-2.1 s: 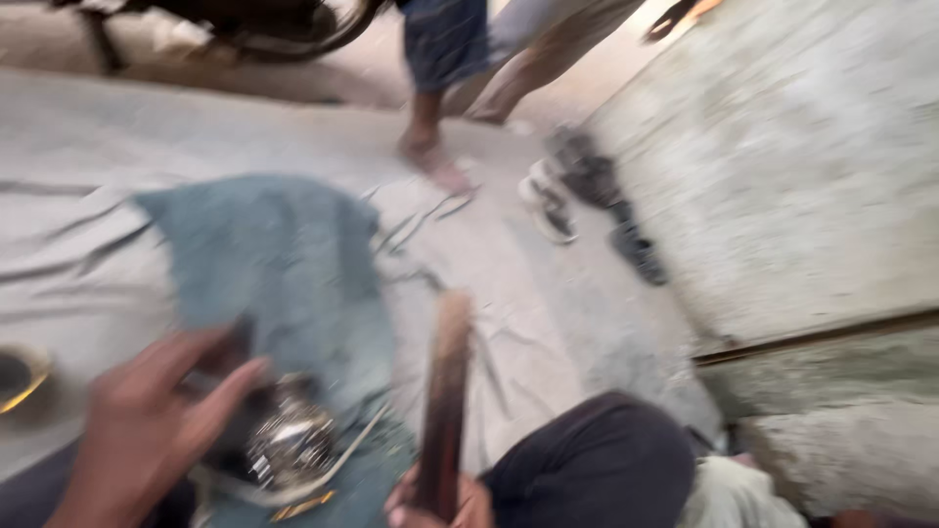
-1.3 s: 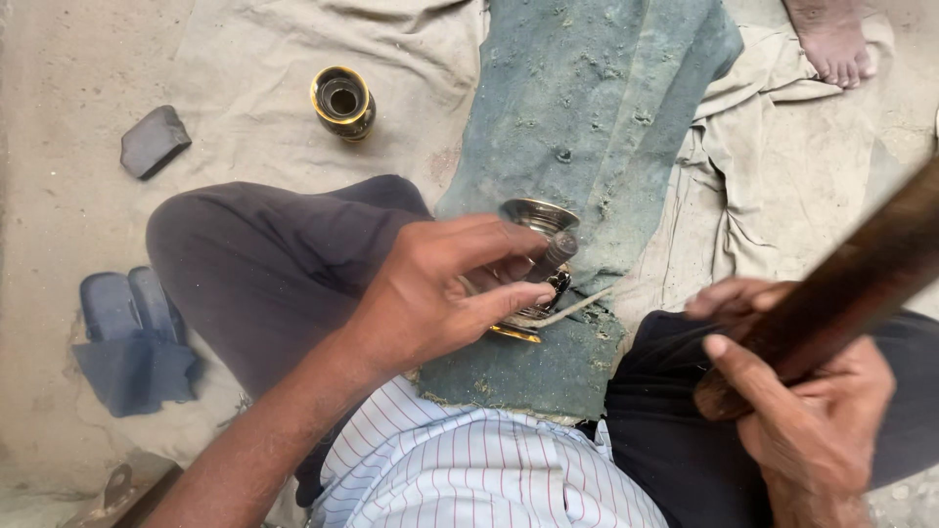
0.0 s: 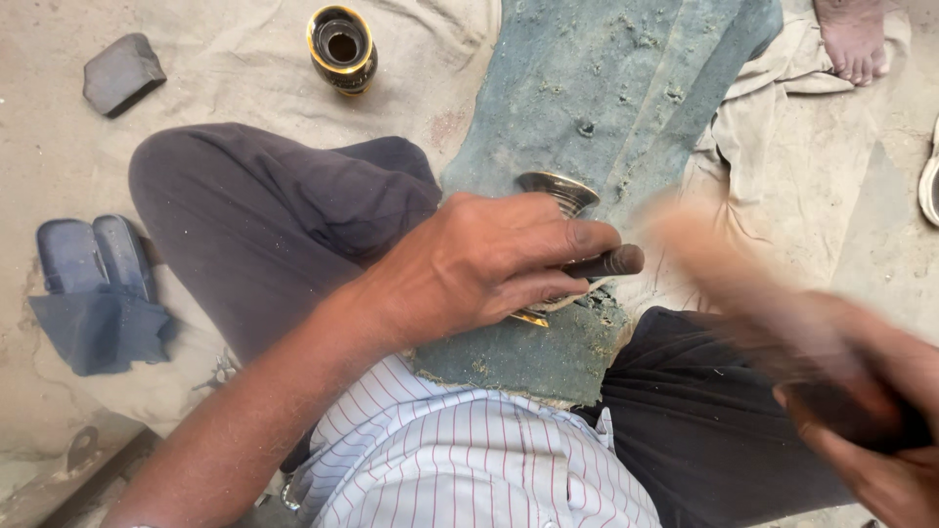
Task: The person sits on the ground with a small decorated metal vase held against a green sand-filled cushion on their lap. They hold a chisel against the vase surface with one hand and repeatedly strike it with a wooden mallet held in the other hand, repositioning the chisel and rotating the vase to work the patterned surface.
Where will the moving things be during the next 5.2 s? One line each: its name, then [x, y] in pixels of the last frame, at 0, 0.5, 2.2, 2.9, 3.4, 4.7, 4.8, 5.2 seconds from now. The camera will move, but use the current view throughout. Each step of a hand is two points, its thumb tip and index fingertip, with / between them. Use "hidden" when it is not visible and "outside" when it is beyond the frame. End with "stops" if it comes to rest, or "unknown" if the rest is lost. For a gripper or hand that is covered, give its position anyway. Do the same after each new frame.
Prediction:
wooden mallet stick: [778, 323] outside [930, 320] [794, 305] [882, 284] [927, 215] [780, 225] [661, 207]
dark metal chisel: [599, 264] [600, 259] [594, 238] [607, 257] [592, 240] [581, 228] [575, 236] [510, 181]
left hand: [583, 293]/[621, 236] [583, 290]/[621, 225] [589, 279]/[611, 210] [588, 283]/[631, 221] [587, 277]/[615, 219] [572, 263]/[585, 200] [567, 259]/[577, 196] [518, 206]/[521, 138]
right hand: [776, 366]/[806, 331] [813, 373]/[859, 360] [816, 393]/[872, 393] [835, 423]/[818, 388] [890, 357]/[836, 353] [828, 337]/[873, 307] [800, 326]/[844, 290] [623, 280]/[619, 246]

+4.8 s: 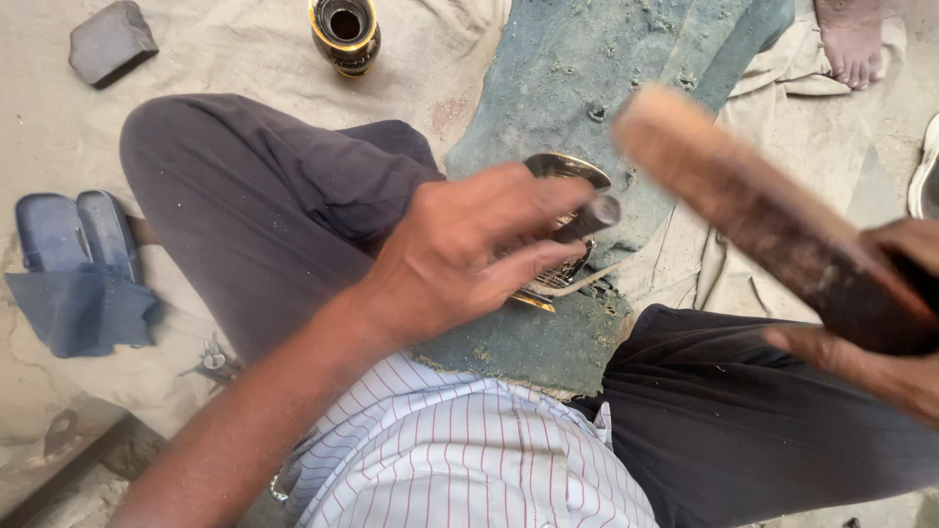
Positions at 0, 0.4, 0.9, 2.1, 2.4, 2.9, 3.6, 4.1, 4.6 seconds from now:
wooden mallet stick: [778, 223] [664, 200] [622, 216] [709, 205] [719, 224] [786, 259] [824, 255] [776, 202] [784, 196]
dark metal chisel: [581, 224] [516, 167] [572, 83] [417, 203] [554, 176] [542, 194] [586, 195] [593, 202] [596, 210]
left hand: [572, 247]/[585, 183] [523, 193]/[529, 122] [592, 109]/[579, 49] [439, 236]/[436, 184] [554, 234]/[553, 195] [555, 232]/[560, 178] [570, 238]/[588, 173] [586, 242]/[601, 171] [582, 251]/[601, 180]
right hand: [795, 324]/[838, 289] [624, 273]/[621, 239] [584, 276]/[581, 232] [643, 261]/[661, 228] [651, 278]/[672, 235] [702, 286]/[727, 264] [729, 331]/[741, 286] [752, 294]/[744, 286] [751, 300]/[757, 302]

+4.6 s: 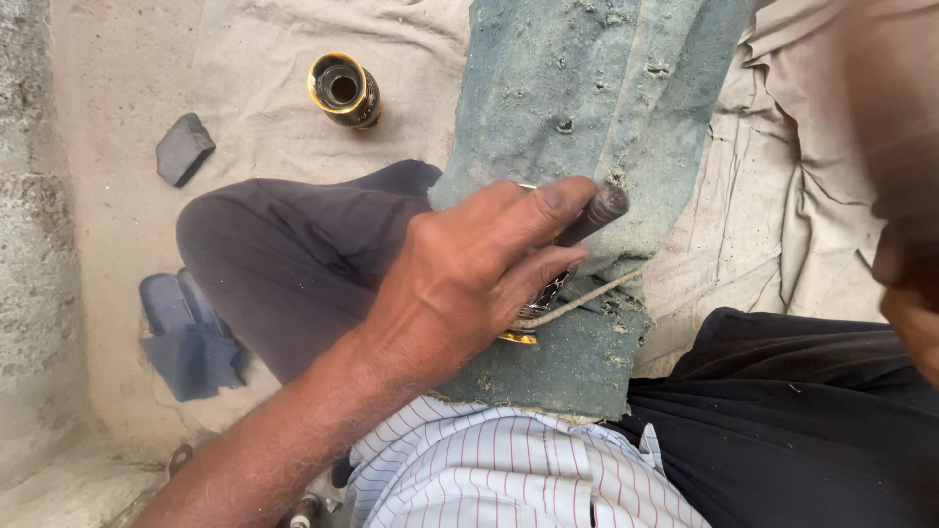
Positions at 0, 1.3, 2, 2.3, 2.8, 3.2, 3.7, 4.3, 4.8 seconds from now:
wooden mallet stick: [902, 139] [938, 345] [851, 184] outside outside outside [901, 202] outside outside
dark metal chisel: [587, 221] [603, 224] [608, 225] [610, 224] [619, 225] [532, 159] [565, 193] [540, 177] [541, 182]
left hand: [581, 266]/[585, 191] [598, 263]/[614, 187] [599, 269]/[624, 194] [600, 269]/[631, 189] [601, 272]/[639, 187] [556, 215]/[543, 116] [563, 239]/[560, 149] [548, 237]/[537, 155] [553, 233]/[551, 152]
right hand: [873, 273]/[883, 274] [902, 273]/[913, 295] [933, 271]/outside [937, 277]/outside [928, 293]/outside [923, 280]/[932, 259] [818, 290]/[833, 237] [925, 253]/outside outside

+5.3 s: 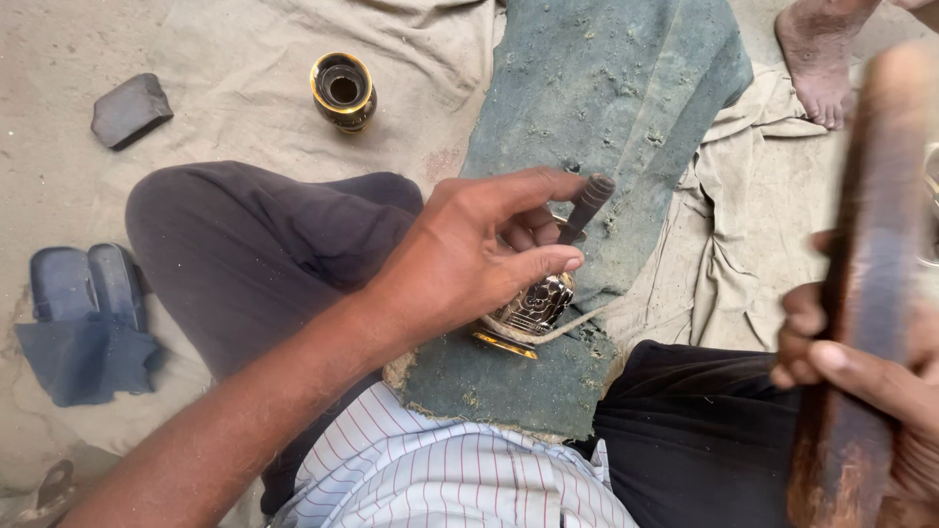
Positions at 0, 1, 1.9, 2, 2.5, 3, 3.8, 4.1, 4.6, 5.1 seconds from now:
wooden mallet stick: [869, 293] [915, 290] [924, 402] [913, 295] [916, 240] [840, 239] [755, 248] [745, 265] [749, 246] [754, 261]
dark metal chisel: [578, 217] [612, 245] [619, 242] [623, 239] [621, 238] [610, 248] [673, 358] [736, 440] [649, 340] [590, 273]
left hand: [574, 263]/[582, 186] [600, 288]/[632, 210] [602, 288]/[638, 203] [601, 289]/[637, 205] [603, 285]/[639, 203] [600, 292]/[634, 210] [715, 499]/[846, 381] [755, 479]/[829, 438] [781, 418]/[887, 376] [739, 416]/[890, 454]
right hand: [827, 351]/[841, 285] [855, 339]/[874, 320] [877, 348]/[888, 337] [875, 346]/[886, 336] [877, 343]/[882, 336] [825, 337]/[855, 310] [662, 343]/[690, 291] [663, 341]/[687, 286] [689, 317]/[685, 279] [681, 337]/[691, 285]

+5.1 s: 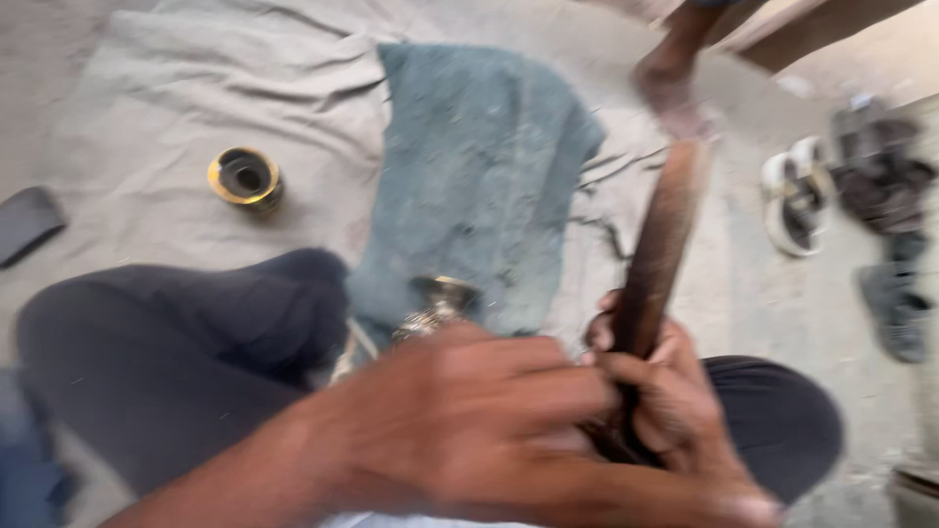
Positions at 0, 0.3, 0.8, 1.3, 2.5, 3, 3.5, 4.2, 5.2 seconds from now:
wooden mallet stick: [653, 279] [673, 280] [757, 336] [800, 335] hidden [726, 239] [748, 188] [735, 238] [672, 243]
dark metal chisel: [497, 320] [470, 290] [492, 272] [511, 284] [510, 284] [509, 282] [507, 284] [508, 288] [462, 217]
left hand: [623, 435]/[733, 447] [469, 335]/[469, 278] [495, 318]/[496, 245] [508, 323]/[524, 247] [505, 327]/[515, 254] [506, 326]/[511, 251] [501, 326]/[513, 251] [505, 328]/[514, 256] [485, 262]/[471, 199]
right hand: [607, 358]/[608, 307] [630, 361]/[633, 291] [720, 357]/[715, 310] [742, 331]/[752, 319] unknown

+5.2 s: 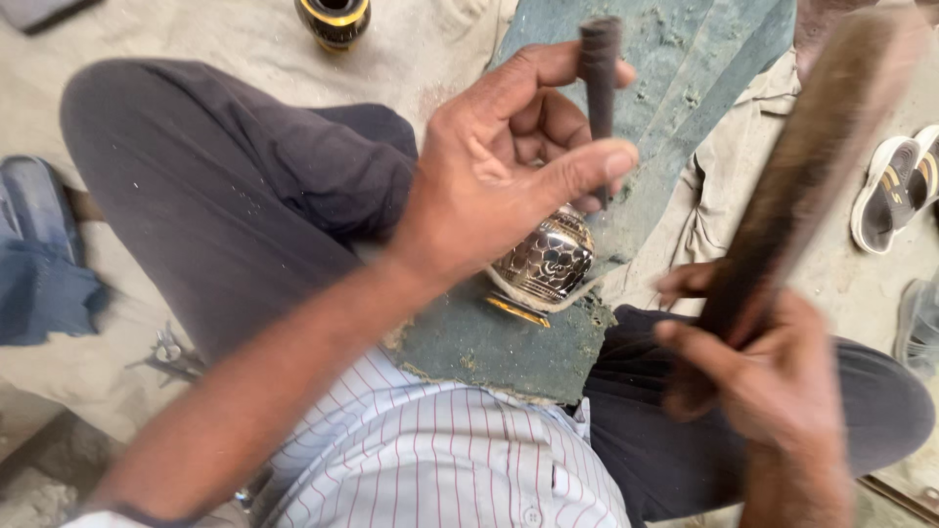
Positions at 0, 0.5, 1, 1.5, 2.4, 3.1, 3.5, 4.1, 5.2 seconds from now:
wooden mallet stick: [785, 205] [681, 241] [874, 363] [856, 283] [838, 204] outside outside [840, 200] [907, 304]
dark metal chisel: [600, 110] [588, 117] [605, 209] [610, 215] [615, 216] [621, 219] [590, 219] [590, 213] [565, 185]
left hand: [613, 172]/[614, 91] [613, 150]/[610, 76] [597, 256]/[624, 171] [601, 263]/[620, 180] [606, 262]/[621, 184] [609, 262]/[639, 183] [582, 257]/[605, 183] [578, 262]/[590, 183] [576, 234]/[566, 157]
right hand: [685, 345]/[705, 300] [584, 340]/[604, 294] [824, 352]/[879, 301] [868, 317]/[892, 326] [892, 288]/[923, 306] [894, 316]/[918, 314] [900, 297]/[926, 282] [927, 286]/outside [832, 306]/[856, 300]

